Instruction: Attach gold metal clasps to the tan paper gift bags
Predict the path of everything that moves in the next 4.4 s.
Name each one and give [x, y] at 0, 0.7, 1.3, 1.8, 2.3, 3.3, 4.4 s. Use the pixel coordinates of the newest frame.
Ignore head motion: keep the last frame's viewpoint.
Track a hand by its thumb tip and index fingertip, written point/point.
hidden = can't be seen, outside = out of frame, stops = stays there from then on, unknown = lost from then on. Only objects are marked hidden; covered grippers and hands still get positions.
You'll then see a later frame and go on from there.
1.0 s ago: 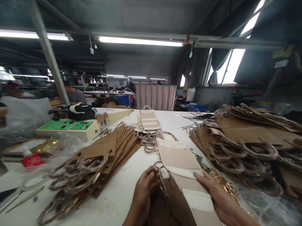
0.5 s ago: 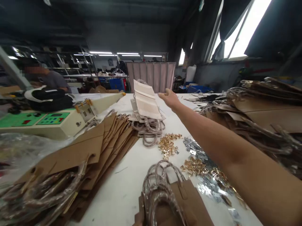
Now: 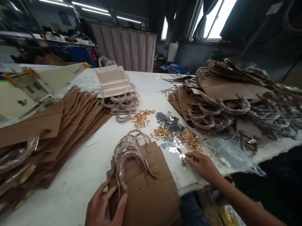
tan bag with wrapped handles: [145, 191] [151, 219] outside [154, 225] outside outside outside
gold metal clasp: [183, 156] [186, 164] [175, 177] [182, 169] [125, 224] outside outside
left hand: [122, 195]/[117, 188] [117, 215]/[118, 202] [122, 220]/outside [121, 223]/[119, 222] outside/[110, 215] outside outside
right hand: [185, 156]/[183, 156] [187, 167]/[187, 165] [179, 180]/[178, 177] [178, 180]/[179, 168] outside outside outside

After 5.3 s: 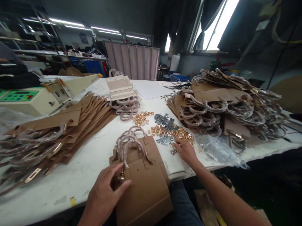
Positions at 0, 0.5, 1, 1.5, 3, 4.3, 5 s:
tan bag with wrapped handles: [142, 183] [141, 190] [141, 191] [140, 193] [144, 194] [144, 194] [146, 194]
gold metal clasp: [174, 151] [171, 150] [152, 170] [145, 175] [158, 166] [157, 165] [158, 169]
left hand: [126, 179]/[122, 165] [143, 171]/[147, 162] [151, 161]/[149, 163] [163, 153]/[161, 148] [151, 170]/[149, 169] [152, 169]/[150, 172] [153, 170]/[152, 178]
right hand: [174, 144]/[173, 144] [170, 147]/[172, 148] [153, 172]/[155, 173] [150, 177]/[147, 178] [163, 169]/[161, 170] [162, 170]/[157, 169] [160, 172]/[159, 168]

